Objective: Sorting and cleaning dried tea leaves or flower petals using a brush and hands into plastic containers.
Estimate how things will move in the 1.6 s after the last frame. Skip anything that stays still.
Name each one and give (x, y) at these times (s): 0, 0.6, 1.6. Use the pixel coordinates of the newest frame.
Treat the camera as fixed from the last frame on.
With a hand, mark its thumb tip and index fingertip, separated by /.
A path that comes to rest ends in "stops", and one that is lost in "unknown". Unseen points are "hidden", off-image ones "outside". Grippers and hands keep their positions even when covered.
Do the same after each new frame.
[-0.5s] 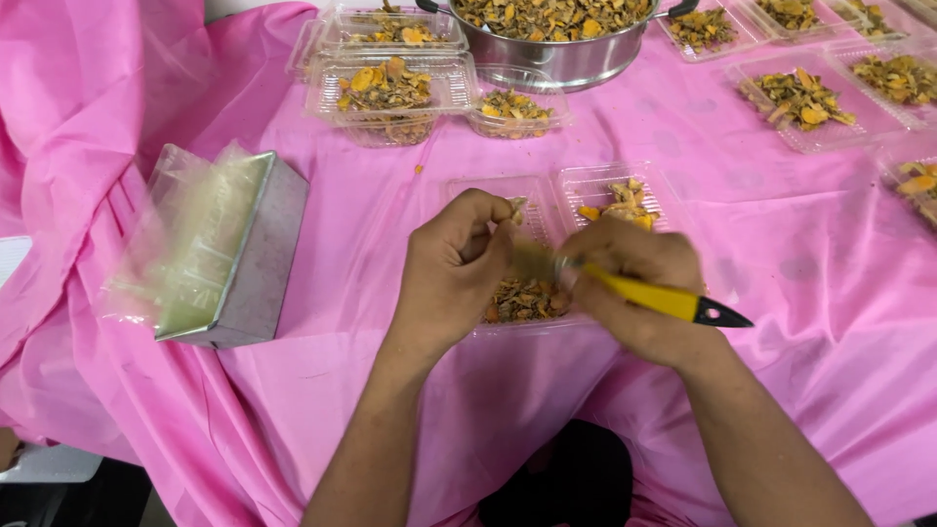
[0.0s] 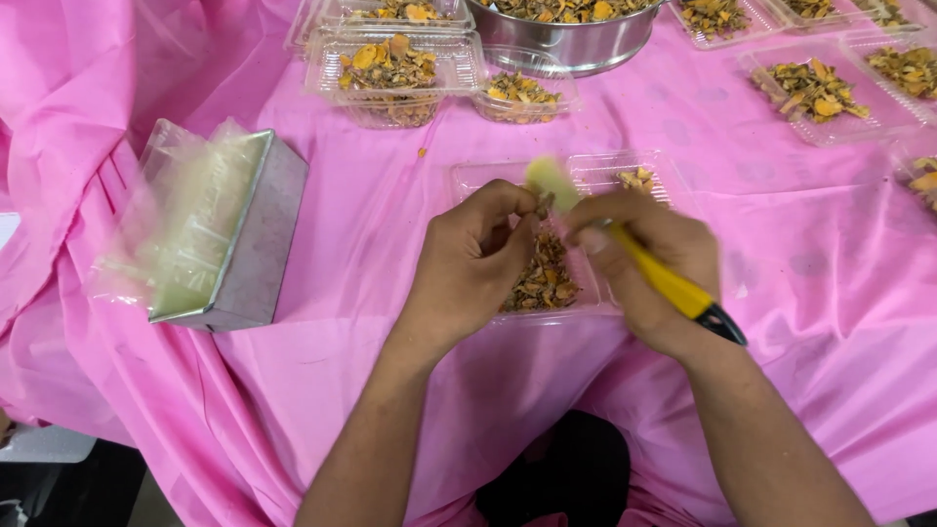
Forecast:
yellow-handled brush: (644, 262) (663, 228) (598, 269)
left hand: (528, 220)/(536, 225) (538, 234)/(547, 233) (464, 263)/(487, 247)
right hand: (602, 223)/(600, 206) (600, 217)/(607, 219) (570, 292)/(564, 287)

